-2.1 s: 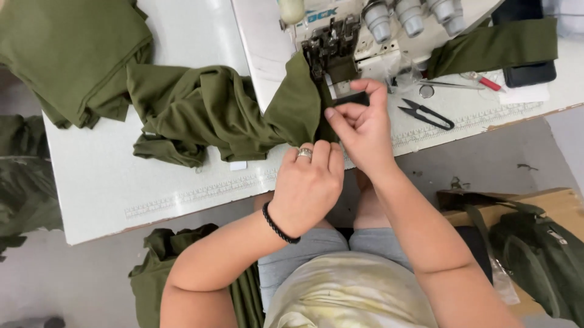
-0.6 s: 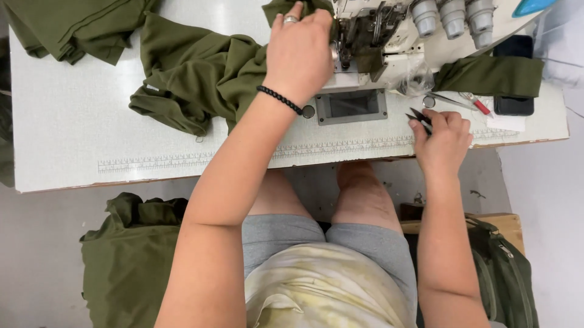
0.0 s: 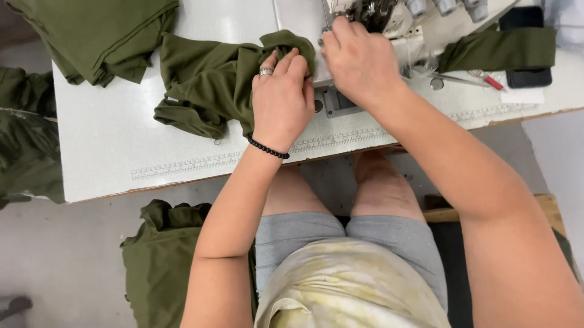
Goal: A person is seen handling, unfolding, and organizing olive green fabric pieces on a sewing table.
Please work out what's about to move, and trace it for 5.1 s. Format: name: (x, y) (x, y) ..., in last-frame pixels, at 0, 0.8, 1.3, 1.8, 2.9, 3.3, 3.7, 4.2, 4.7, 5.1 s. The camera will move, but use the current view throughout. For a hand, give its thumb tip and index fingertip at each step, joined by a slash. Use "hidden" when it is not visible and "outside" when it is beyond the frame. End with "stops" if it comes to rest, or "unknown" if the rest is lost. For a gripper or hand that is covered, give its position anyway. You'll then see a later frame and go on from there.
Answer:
olive green garment: (224, 84) (241, 92) (251, 98) (253, 107) (276, 225) (244, 91) (231, 82) (236, 84) (255, 121) (237, 94)
left hand: (305, 84)/(303, 75) (300, 127)/(297, 111) (299, 93)/(304, 97) (303, 114)/(302, 111) outside (105, 66)/(67, 54) (245, 118)/(234, 77) (241, 74)/(250, 66) unknown
right hand: (333, 46)/(339, 50) (331, 118)/(339, 114) (339, 116)/(339, 107) (354, 119)/(350, 117) unknown

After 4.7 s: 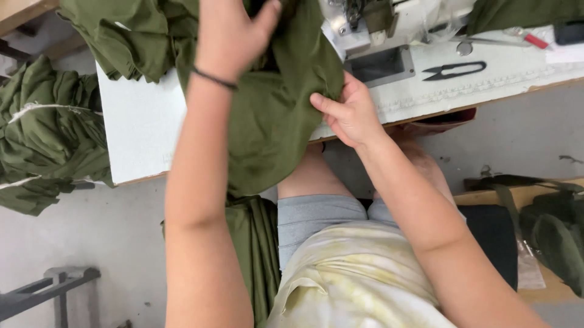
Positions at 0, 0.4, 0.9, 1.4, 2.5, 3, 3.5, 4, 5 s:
olive green garment: (269, 100) (248, 74) (281, 89) (290, 87) (284, 61) (284, 61) (253, 80) (262, 62) (276, 43)
olive green fabric band: (520, 14) (520, 14) (520, 14) (520, 14) (501, 76) (352, 96) (313, 74) (333, 93) (355, 84)
right hand: (313, 100)/(316, 72) (333, 84)/(366, 67) (350, 99)/(369, 81) (351, 77)/(339, 68) outside (401, 52)/(403, 14) (357, 67)/(346, 56) (354, 76)/(369, 60) (364, 72)/(383, 70)

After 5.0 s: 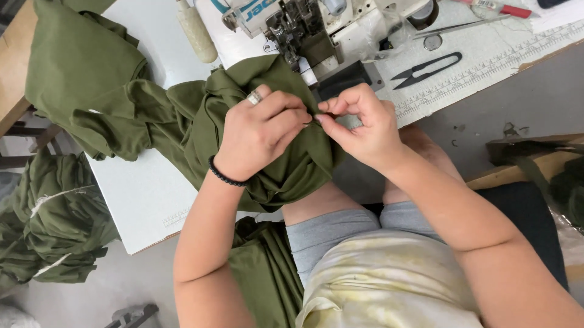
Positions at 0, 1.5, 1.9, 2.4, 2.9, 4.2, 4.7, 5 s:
olive green garment: (214, 128) (193, 144) (195, 142) (189, 147) (193, 144) (183, 144) (180, 146) (180, 148)
olive green fabric band: (297, 164) (284, 185) (290, 187) (291, 189) (292, 187) (276, 186) (275, 192) (281, 196)
left hand: (305, 121)/(307, 122) (305, 144)/(294, 143) (306, 139)/(291, 143) (308, 151)/(302, 151) (294, 158)/(296, 165) (286, 170)/(288, 177) (287, 154)/(285, 169) (296, 158)/(288, 163)
right hand: (320, 116)/(337, 112) (321, 151)/(338, 155) (326, 146)/(314, 155) (325, 153)/(337, 134) (318, 158)/(333, 144) (313, 167)/(334, 163) (314, 169)/(335, 162) (315, 162)/(322, 164)

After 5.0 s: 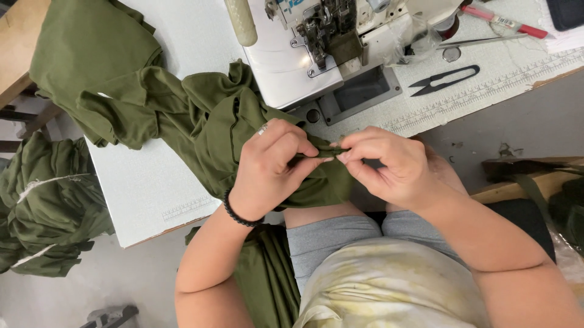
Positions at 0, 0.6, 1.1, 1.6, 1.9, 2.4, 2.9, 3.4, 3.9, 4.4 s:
olive green garment: (205, 128) (205, 129) (203, 131) (226, 120) (262, 118) (239, 124) (239, 124) (225, 127) (230, 123) (224, 119)
olive green fabric band: (319, 178) (323, 173) (321, 173) (313, 123) (311, 110) (321, 109) (323, 116) (319, 129) (327, 131) (326, 121)
left hand: (319, 149)/(312, 153) (322, 142)/(316, 138) (318, 139)/(308, 135) (297, 57)/(269, 32) (281, 28)/outside (332, 148)/(306, 120) (327, 144)/(302, 116) (305, 65)/(308, 66) (315, 68)/(315, 62) (307, 65)/(307, 75)
right hand: (339, 154)/(348, 156) (356, 148)/(341, 155) (361, 141)/(346, 146) (337, 84)/(332, 73) (326, 71)/(352, 56) (340, 119)/(347, 110) (327, 110)/(343, 123) (318, 109)/(347, 132) (332, 113)/(357, 131) (337, 121)/(342, 127)

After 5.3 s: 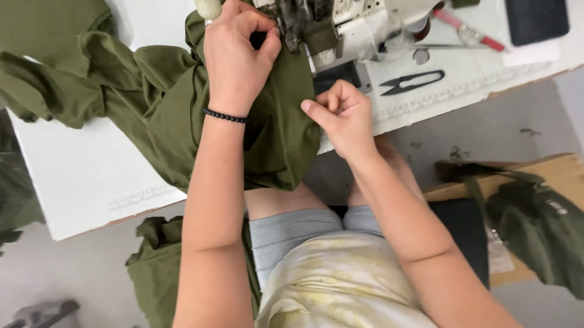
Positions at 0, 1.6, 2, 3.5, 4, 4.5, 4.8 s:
olive green garment: (182, 109) (201, 114) (193, 120) (184, 131) (192, 127) (190, 147) (179, 161)
olive green fabric band: (294, 105) (281, 87) (302, 102) (259, 117) (289, 98) (282, 147) (277, 159)
right hand: (307, 102)/(335, 113) (295, 59)/(298, 56) (316, 129)/(314, 117) unknown

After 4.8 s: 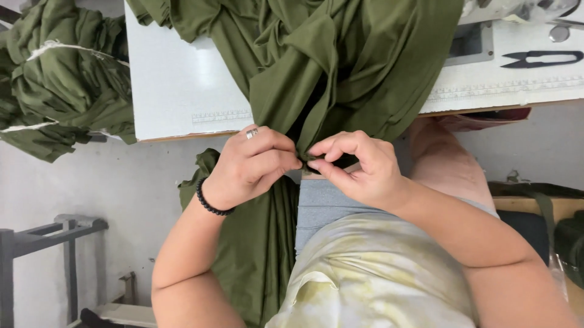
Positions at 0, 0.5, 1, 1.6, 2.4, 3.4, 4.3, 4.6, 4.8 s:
olive green garment: (301, 59) (302, 66) (297, 68) (272, 78) (303, 103) (334, 74) (321, 89) (333, 94) (334, 96)
olive green fabric band: (401, 77) (407, 81) (401, 83) (325, 99) (385, 110) (387, 100) (389, 105) (396, 110) (399, 112)
left hand: (294, 160)/(297, 166) (290, 162)/(288, 169) (290, 166)/(289, 169) (196, 252)/(208, 245) (283, 265)/(284, 260) (342, 232)/(343, 230) (359, 229)/(361, 225) (361, 241)/(364, 239) (373, 244)/(373, 239)
right hand: (316, 160)/(332, 161) (311, 164)/(327, 157) (313, 170)/(331, 168) (428, 65)/(399, 62) (423, 43)/(440, 41) (414, 57)/(415, 77) (418, 89)/(412, 90) (421, 98)/(427, 94) (413, 99)/(411, 100)

